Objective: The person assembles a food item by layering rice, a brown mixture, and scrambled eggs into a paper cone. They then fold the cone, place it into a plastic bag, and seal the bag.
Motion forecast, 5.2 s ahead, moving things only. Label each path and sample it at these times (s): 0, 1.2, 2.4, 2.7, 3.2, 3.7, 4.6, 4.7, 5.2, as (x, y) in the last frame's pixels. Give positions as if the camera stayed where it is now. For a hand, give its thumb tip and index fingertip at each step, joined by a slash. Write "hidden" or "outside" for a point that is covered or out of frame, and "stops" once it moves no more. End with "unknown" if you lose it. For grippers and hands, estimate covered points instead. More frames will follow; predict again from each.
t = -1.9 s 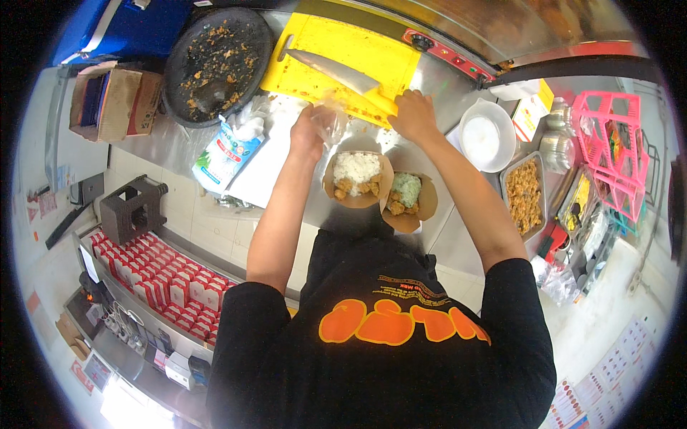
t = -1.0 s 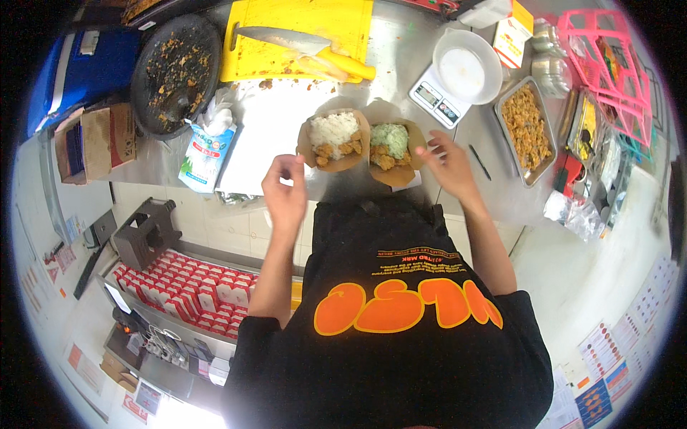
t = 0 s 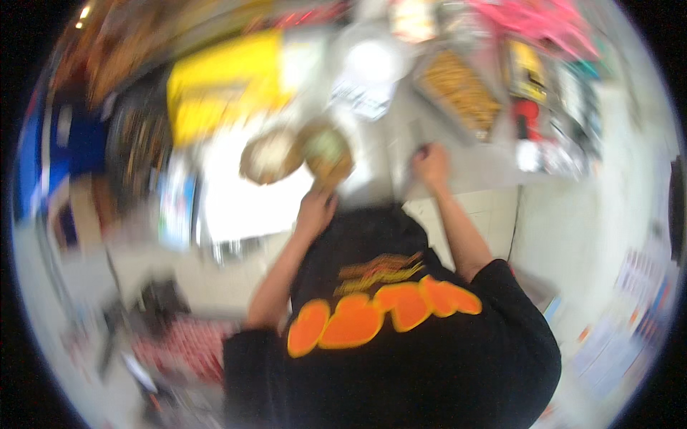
black measuring scoop: hidden (506, 69) (508, 48) (503, 52) (528, 58) (502, 70) (504, 85) (503, 86) (518, 86)
left hand: (335, 199)/(335, 188) (393, 174)/(373, 185) stops
right hand: (424, 155)/(428, 150) (513, 83)/(509, 66) (509, 60)/(512, 46) (508, 63)/(506, 49) (528, 68)/(527, 57) (507, 78)/(503, 68) (510, 93)/(504, 81) (510, 93)/(503, 82) (522, 90)/(522, 89)

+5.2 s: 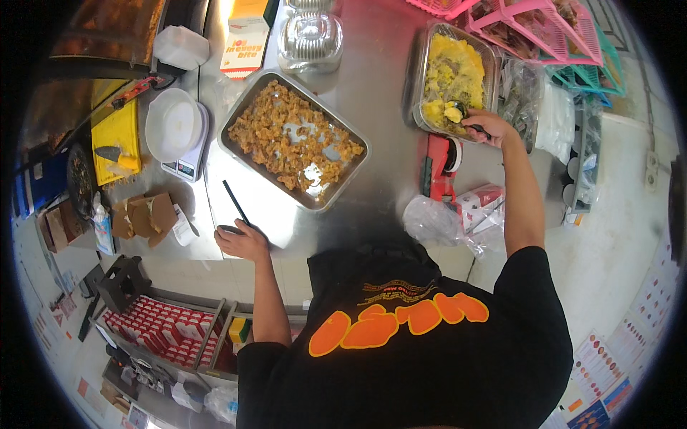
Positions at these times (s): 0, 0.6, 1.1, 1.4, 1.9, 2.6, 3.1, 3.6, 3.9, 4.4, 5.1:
black measuring scoop: (459, 115) (453, 110) (210, 199) (151, 201) (159, 188) (186, 144) (469, 118) (482, 107) (471, 120) (464, 121) (429, 44)
right hand: (463, 121)/(466, 120) (463, 117)/(464, 124) (214, 199)/(218, 200) (155, 205)/(159, 200) (168, 183)/(154, 181) (201, 167)/(199, 134) (470, 129)/(474, 111) (476, 120)/(482, 107) (468, 134)/(471, 120) (460, 136)/(464, 120) (436, 62)/(440, 39)

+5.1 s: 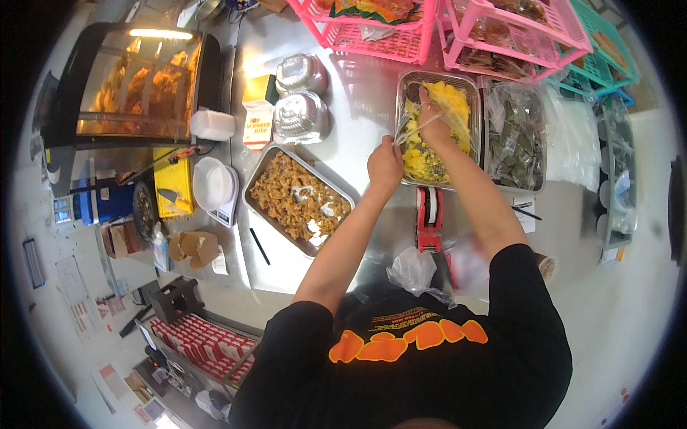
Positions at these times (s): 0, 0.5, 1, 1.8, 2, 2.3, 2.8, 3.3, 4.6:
black measuring scoop: (415, 94) (438, 136) (436, 138) (428, 154) (418, 158) (439, 161) (425, 141) (199, 216) (184, 233)
clear plastic cover sheet on egg tray: (421, 127) (418, 130) (419, 126) (419, 130) (418, 129) (424, 127) (423, 143) stops
left hand: (397, 146)/(390, 141) (396, 144)/(393, 144) (399, 142)/(397, 143) (399, 140)/(397, 140) (398, 140)/(396, 139) (403, 140)/(399, 134) (322, 237)/(316, 222) (193, 256)/(199, 258) (193, 251)/(201, 251)
right hand: (426, 111)/(425, 87) (446, 152)/(444, 133) (436, 152)/(440, 136) (429, 165)/(430, 162) (421, 171)/(422, 169) (443, 162)/(450, 165) (444, 144)/(444, 156) (200, 218)/(204, 216) (187, 231)/(182, 227)

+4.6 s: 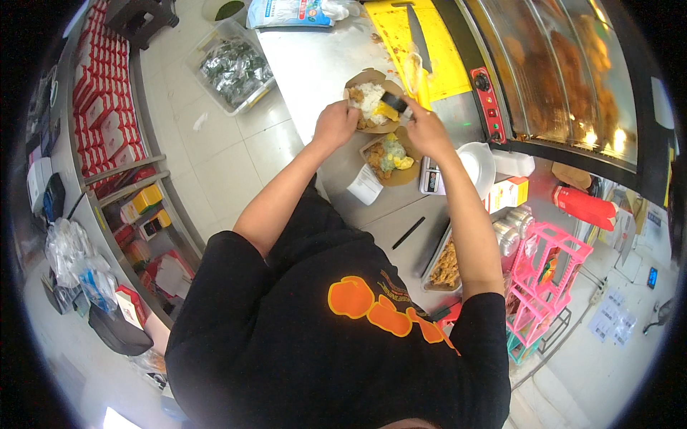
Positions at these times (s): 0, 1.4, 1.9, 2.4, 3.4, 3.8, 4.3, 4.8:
black measuring scoop: (395, 104) (393, 118) (411, 103) (477, 284) (471, 290) (468, 294) (477, 303) (482, 277)
left hand: (354, 110)/(348, 115) (362, 114)/(356, 119) (358, 113)/(350, 122) (319, 180)/(310, 159) (325, 241)/(312, 231) (314, 239)/(301, 232) (321, 232)/(309, 225) (318, 229)/(305, 222)
right hand: (412, 124)/(404, 100) (407, 128)/(405, 109) (417, 121)/(425, 101) (468, 291)/(475, 288) (466, 297)/(469, 291) (465, 298)/(465, 301) (476, 307)/(474, 312) (485, 285)/(484, 288)

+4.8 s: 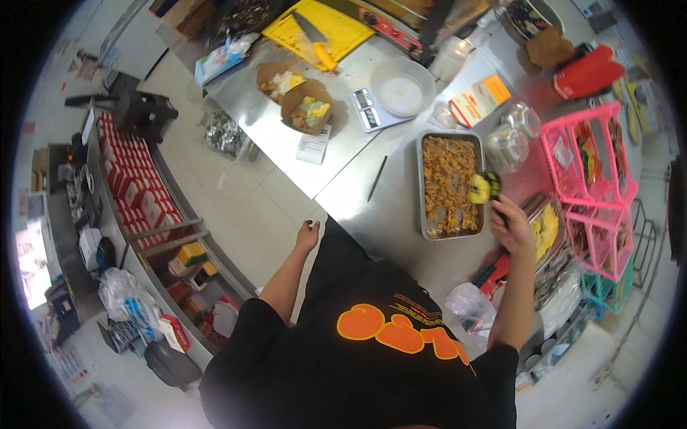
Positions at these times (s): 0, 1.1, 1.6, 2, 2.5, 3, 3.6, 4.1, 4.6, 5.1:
black measuring scoop: (487, 190) (325, 97) (374, 107) (375, 140) (503, 197) (526, 251) (530, 256) (522, 247) (532, 250) (475, 167)
white paper receipt: (313, 145) (313, 145) (316, 146) (326, 151) (317, 158) (326, 175) (338, 196) (338, 200) (344, 198) (318, 177)
left hand: (318, 222)/(310, 222) (279, 212)/(277, 216) (318, 145)/(306, 134) (323, 151)/(310, 139) (304, 161)/(301, 150) (310, 177)/(311, 166) (323, 195)/(320, 181) (322, 197)/(321, 186) (326, 197)/(327, 185) (315, 189)/(310, 170)
right hand: (497, 199)/(499, 203) (355, 108)/(343, 92) (389, 121)/(392, 121) (394, 159)/(397, 162) (493, 217)/(503, 216) (516, 260)/(522, 253) (520, 262)/(518, 252) (512, 255)/(515, 240) (526, 256)/(523, 247) (488, 179)/(484, 166)

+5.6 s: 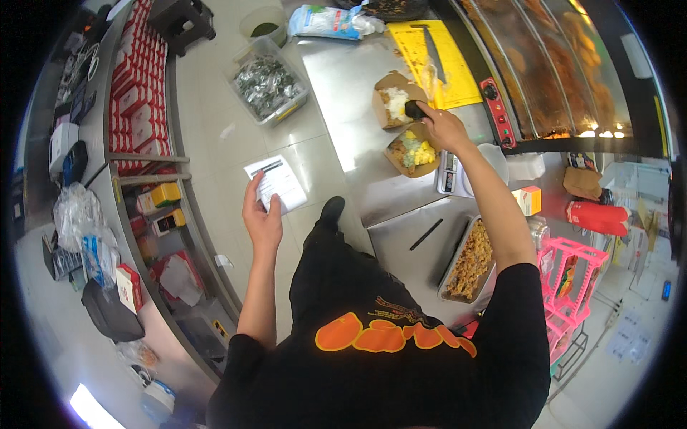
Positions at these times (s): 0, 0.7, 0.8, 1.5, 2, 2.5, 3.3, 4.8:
black measuring scoop: (414, 109) (482, 145) (489, 158) (466, 313) (494, 340) (512, 338) stops
white paper receipt: (276, 184) (340, 133) (349, 132) (511, 201) (522, 258) (510, 320) (505, 336) (493, 339)
left hand: (274, 198)/(262, 174) (340, 158)/(324, 110) (348, 158)/(332, 107) (486, 227)/(521, 162) (503, 272)/(543, 234) (497, 332)/(527, 308) (494, 345)/(522, 325) (482, 349)/(506, 328)
right hand: (425, 119)/(422, 103) (486, 156)/(483, 150) (487, 171)/(486, 164) (453, 312)/(459, 319) (485, 329)/(492, 342) (483, 344)/(484, 345) (494, 354)/(493, 352) (484, 341)/(484, 343)

